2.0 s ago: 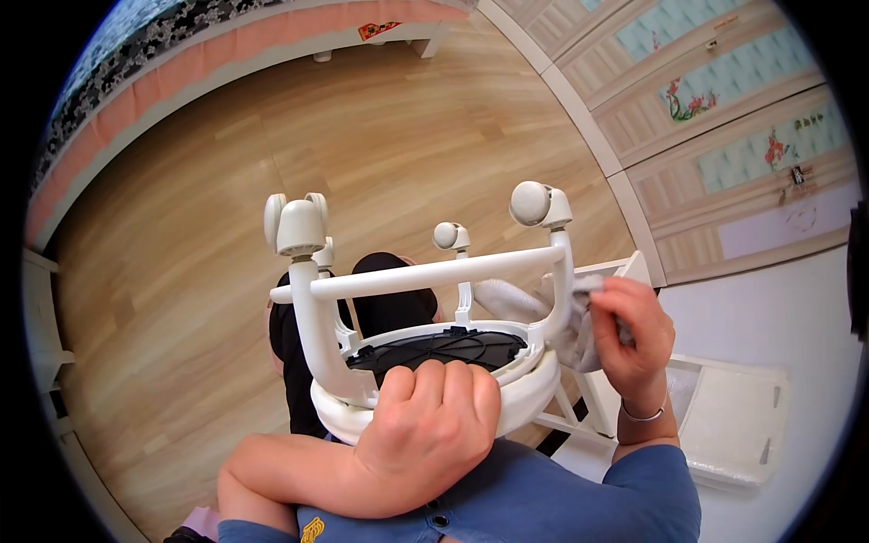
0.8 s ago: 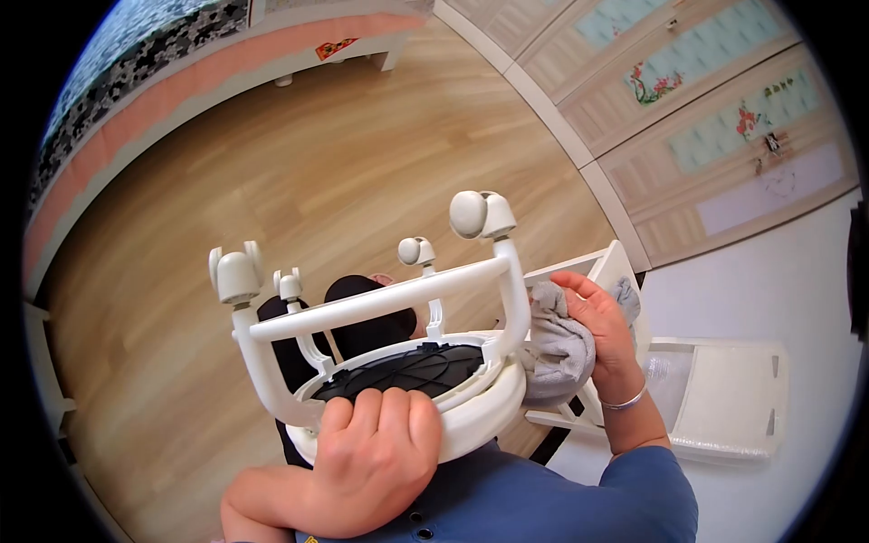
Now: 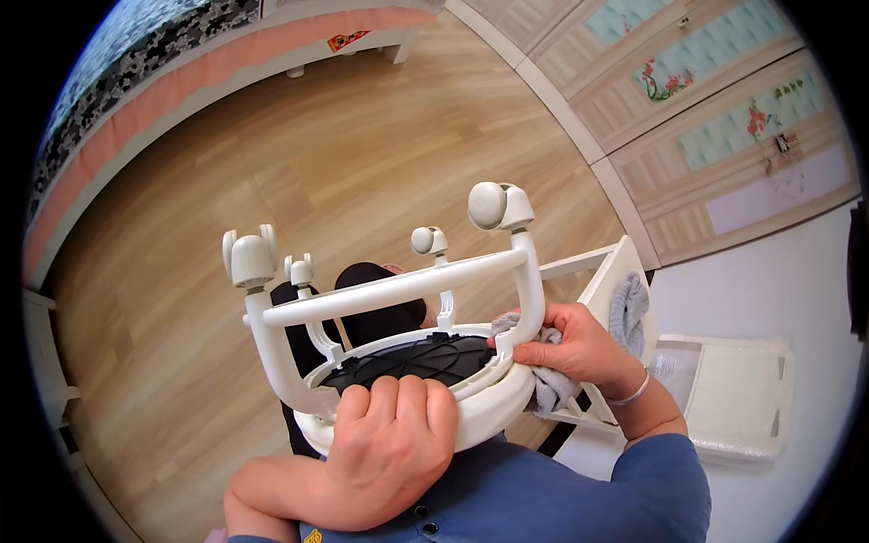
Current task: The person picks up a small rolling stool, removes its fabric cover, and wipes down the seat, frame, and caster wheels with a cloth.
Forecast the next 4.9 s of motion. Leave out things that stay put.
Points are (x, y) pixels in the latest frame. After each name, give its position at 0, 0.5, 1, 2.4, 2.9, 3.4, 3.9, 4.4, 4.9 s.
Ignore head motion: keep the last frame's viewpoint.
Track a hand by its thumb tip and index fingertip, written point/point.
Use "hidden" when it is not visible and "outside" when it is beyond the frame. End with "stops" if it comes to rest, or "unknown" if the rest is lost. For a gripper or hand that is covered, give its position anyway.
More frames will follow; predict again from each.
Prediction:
small white rolling stool: (405, 337) (401, 332) (401, 333) (398, 349) (369, 344) (374, 363) (392, 346) (371, 355) (408, 348)
light grey wiping cloth: (543, 356) (544, 346) (531, 349) (539, 358) (599, 335) (437, 391) (497, 374) (481, 348) (590, 358)
left hand: (417, 415)/(415, 409) (414, 410)/(410, 407) (412, 417)/(411, 411) (357, 431)/(312, 424) (343, 411)/(318, 398) (355, 431)/(344, 411) (354, 406)/(329, 366) (334, 422)/(324, 404) (370, 423)/(381, 393)
right hand: (511, 350)/(499, 330) (516, 343)/(526, 298) (514, 358)/(519, 346) (511, 354)/(510, 328) (644, 312)/(642, 292) (459, 413)/(456, 402) (472, 399)/(461, 381) (485, 393)/(486, 375) (597, 359)/(594, 331)

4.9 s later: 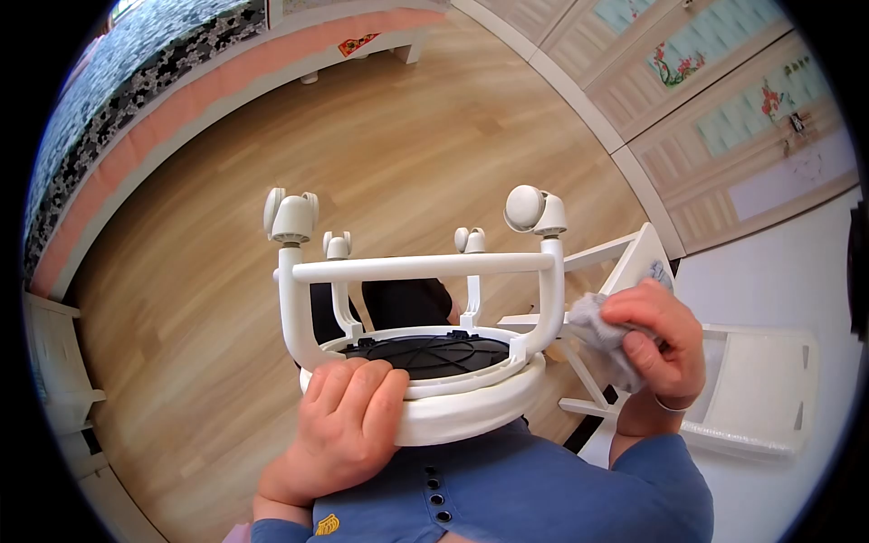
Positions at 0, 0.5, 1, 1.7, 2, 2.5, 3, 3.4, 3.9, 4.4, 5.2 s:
small white rolling stool: (424, 330) (429, 319) (424, 317) (431, 332) (441, 339) (453, 314) (456, 318) (458, 318) (435, 319) (463, 328) (402, 323)
light grey wiping cloth: (603, 337) (557, 290) (517, 317) (492, 350) (460, 385) (600, 326) (702, 227) (632, 250) (461, 322) (536, 330) (540, 271)
left hand: (387, 404)/(396, 373) (417, 395)/(425, 367) (415, 396)/(423, 364) (401, 392)/(395, 369) (414, 401)/(415, 382) (394, 386)/(376, 373) (400, 388)/(382, 377) (402, 391)/(388, 371) (409, 388)/(397, 365) (396, 360)/(386, 338) (363, 405)/(363, 384)
right hand: (611, 338)/(606, 309) (565, 321)/(548, 310) (530, 349)/(514, 344) (503, 381)/(498, 373) (476, 399)/(475, 394) (613, 277)/(607, 272) (758, 225)/(733, 204) (674, 248)/(658, 214) (472, 378)/(454, 352) (546, 383)/(532, 347) (524, 307)/(534, 260)

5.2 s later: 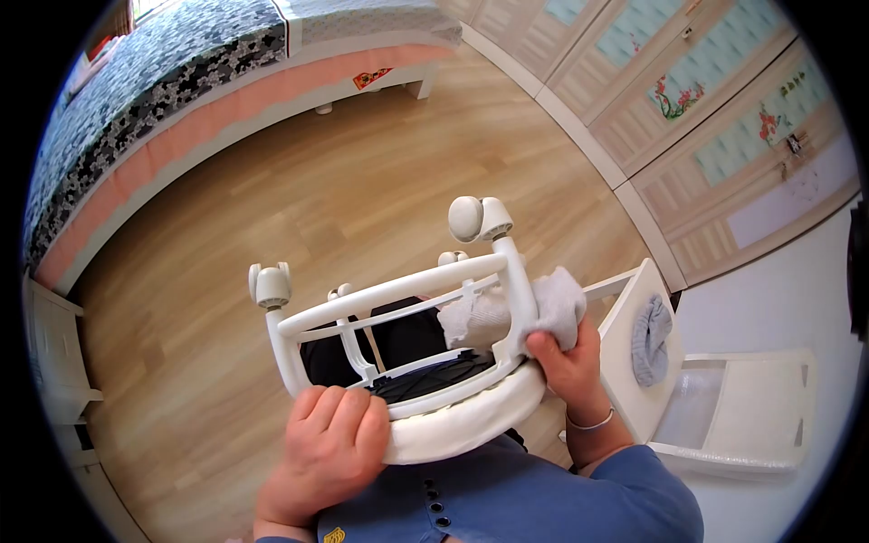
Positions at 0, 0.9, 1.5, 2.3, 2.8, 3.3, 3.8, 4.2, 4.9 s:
small white rolling stool: (414, 353) (422, 373) (405, 363) (391, 368) (425, 356) (421, 361) (412, 359) (402, 391) (388, 419)
light grey wiping cloth: (538, 310) (524, 306) (442, 392) (409, 375) (501, 228) (494, 289) (423, 283) (442, 300) (385, 354)
left hand: (375, 425)/(377, 406) (384, 427)/(359, 409) (392, 430)/(367, 402) (427, 436)/(403, 400) (436, 432)/(411, 396) (429, 436)/(409, 400) (419, 435)/(394, 402) (366, 461)/(333, 421) (312, 361)/(307, 334)
right hand: (523, 341)/(533, 300) (549, 283)/(549, 265) (452, 411)/(448, 389) (413, 398)/(404, 381) (498, 282)/(509, 232) (473, 261)/(485, 275) (416, 281)/(441, 278) (445, 313)/(460, 296) (428, 367)/(427, 292)

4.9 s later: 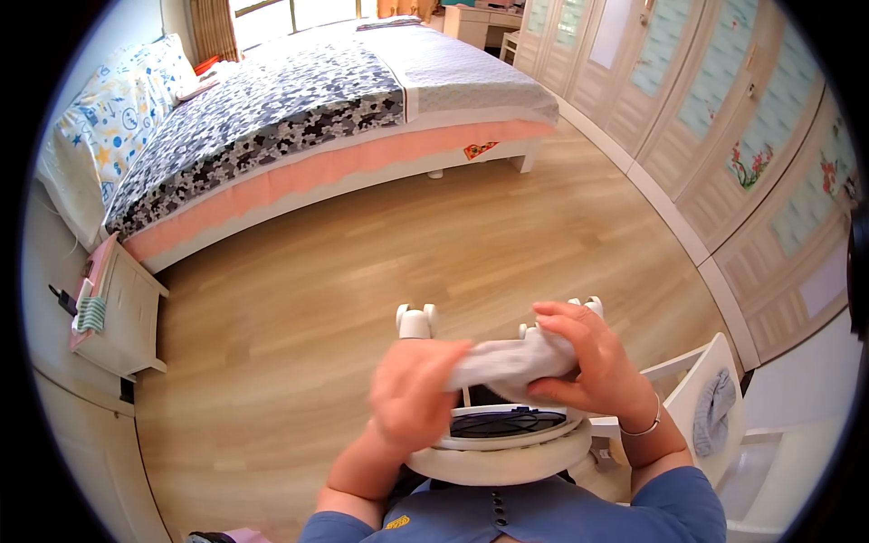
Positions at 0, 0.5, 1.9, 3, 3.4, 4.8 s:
small white rolling stool: (497, 410) (501, 410) (481, 421) (504, 418) (515, 408) (499, 416)
light grey wiping cloth: (505, 364) (480, 365) (491, 373) (505, 371) (517, 373) (518, 370)
left hand: (451, 363)/(461, 339) (399, 361)/(389, 331) (492, 397)/(483, 371) (504, 381)/(485, 372) (492, 379)/(475, 367) (524, 377)/(495, 373)
right hand: (529, 382)/(539, 326) (534, 374)/(534, 345) (538, 387)/(545, 357) (521, 388)/(517, 352) (573, 375)/(572, 350) (563, 371)/(566, 345)

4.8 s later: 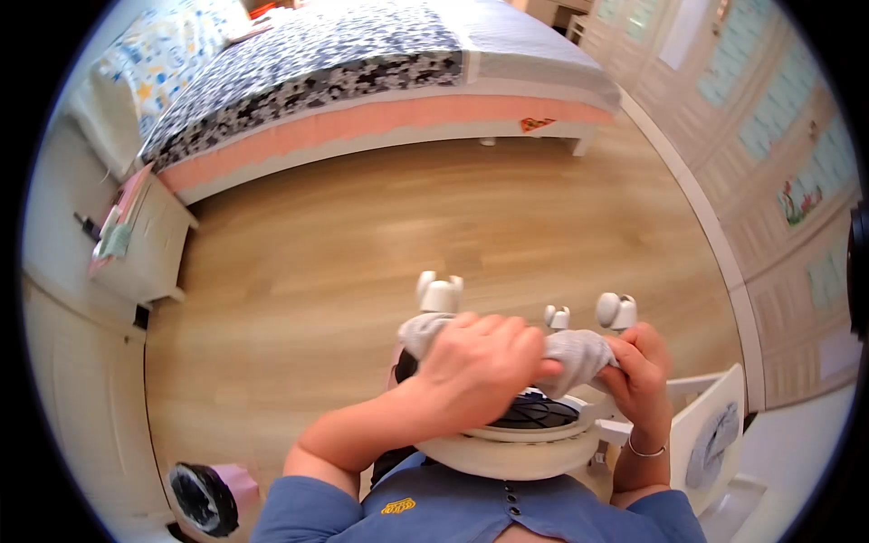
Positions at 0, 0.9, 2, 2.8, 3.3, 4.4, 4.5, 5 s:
small white rolling stool: (513, 400) (544, 404) (589, 420) (554, 407) (553, 395) (549, 395) (554, 394) (551, 405)
light grey wiping cloth: (543, 356) (588, 369) (589, 375) (544, 346) (554, 331) (543, 341) (542, 340) (545, 358)
left hand: (549, 365)/(519, 355) (596, 374)/(572, 374) (568, 384)/(552, 354) (542, 382)/(555, 339) (526, 356)/(555, 325) (549, 361)/(538, 343) (543, 358)/(534, 335) (549, 371)/(536, 344)
right hand: (588, 367)/(597, 340) (602, 350)/(616, 347) (615, 392)/(629, 355) (563, 371)/(576, 343) (606, 356)/(613, 334) (574, 357)/(589, 328) (563, 354)/(579, 325) (584, 372)/(603, 345)

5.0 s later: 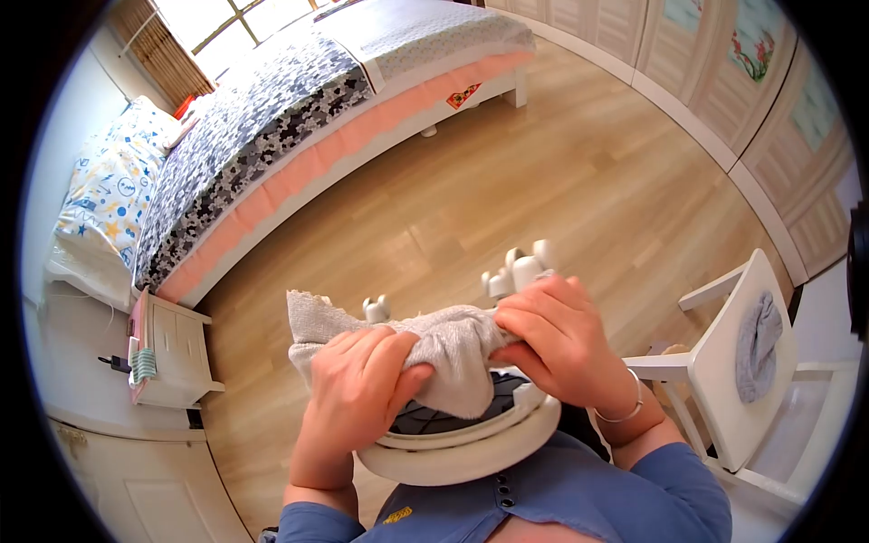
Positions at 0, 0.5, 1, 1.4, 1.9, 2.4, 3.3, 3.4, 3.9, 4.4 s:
small white rolling stool: (451, 396) (471, 375) (496, 369) (509, 374) (485, 385) (490, 386) (477, 397) (464, 388) (465, 390) (445, 382)
light grey wiping cloth: (428, 350) (389, 349) (464, 331) (481, 324) (486, 354) (492, 360) (459, 341) (453, 333) (457, 344) (417, 339)
left hand: (434, 362)/(410, 341) (371, 350)/(374, 330) (420, 340)/(405, 320) (455, 349)/(432, 315) (472, 355)/(455, 331) (489, 372)/(460, 345) (469, 372)/(457, 325) (449, 368)/(437, 324) (429, 364)/(417, 323) (404, 334)/(404, 303)
right hand: (495, 349)/(497, 316) (425, 367)/(411, 334) (542, 337)/(553, 308) (566, 321)/(576, 291) (516, 344)/(513, 323) (546, 346)/(546, 318) (488, 352)/(481, 320) (506, 326)/(503, 293) (515, 330)/(516, 304) (443, 327)/(437, 304)

